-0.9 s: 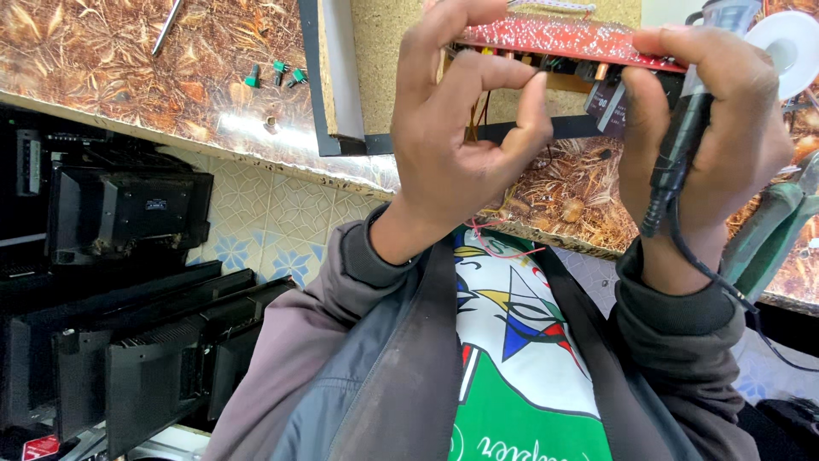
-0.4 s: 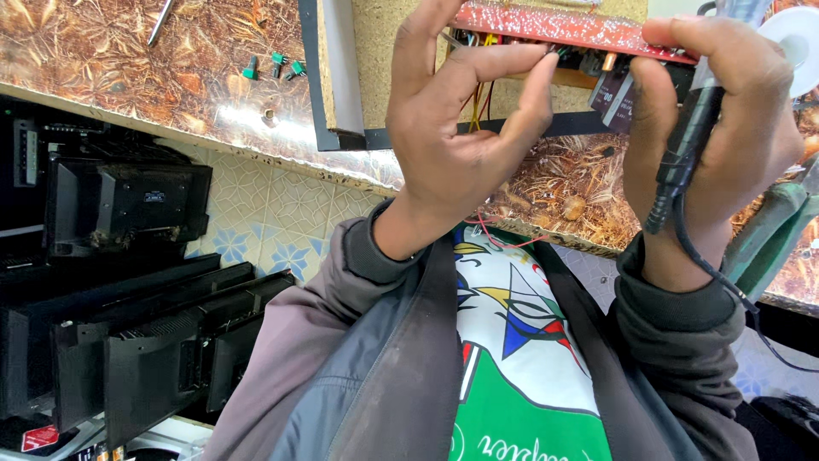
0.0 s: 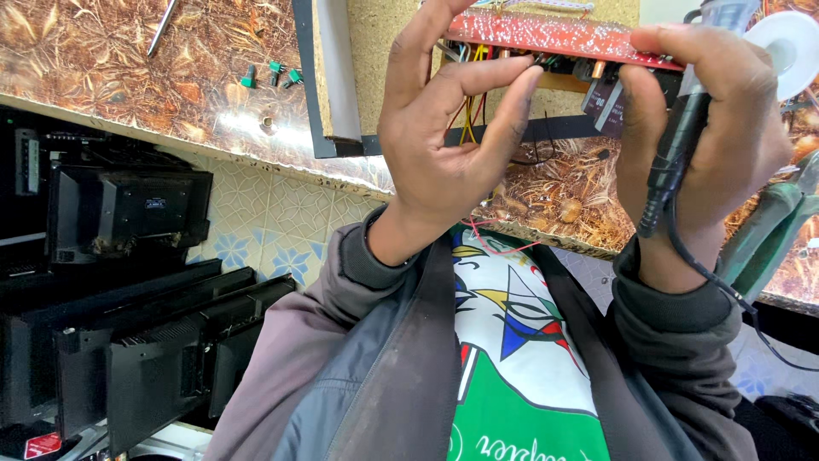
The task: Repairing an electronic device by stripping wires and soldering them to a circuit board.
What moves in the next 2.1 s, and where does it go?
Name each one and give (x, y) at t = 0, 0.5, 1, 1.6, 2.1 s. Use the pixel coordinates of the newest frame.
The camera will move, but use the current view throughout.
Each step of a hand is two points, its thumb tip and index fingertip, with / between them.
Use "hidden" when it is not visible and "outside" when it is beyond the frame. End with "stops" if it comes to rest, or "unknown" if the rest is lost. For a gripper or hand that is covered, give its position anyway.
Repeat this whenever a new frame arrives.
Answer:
black and grey soldering iron: (687, 109) (688, 111) (689, 112) (688, 112) (681, 125)
left hand: (522, 73)/(520, 60) (523, 73)/(520, 69) (517, 74)/(503, 85) (515, 75)/(497, 89) (513, 100)/(501, 110)
right hand: (630, 68)/(661, 39) (632, 66)/(660, 41) (632, 62)/(660, 41) (633, 65)/(662, 46) (616, 101)/(657, 76)

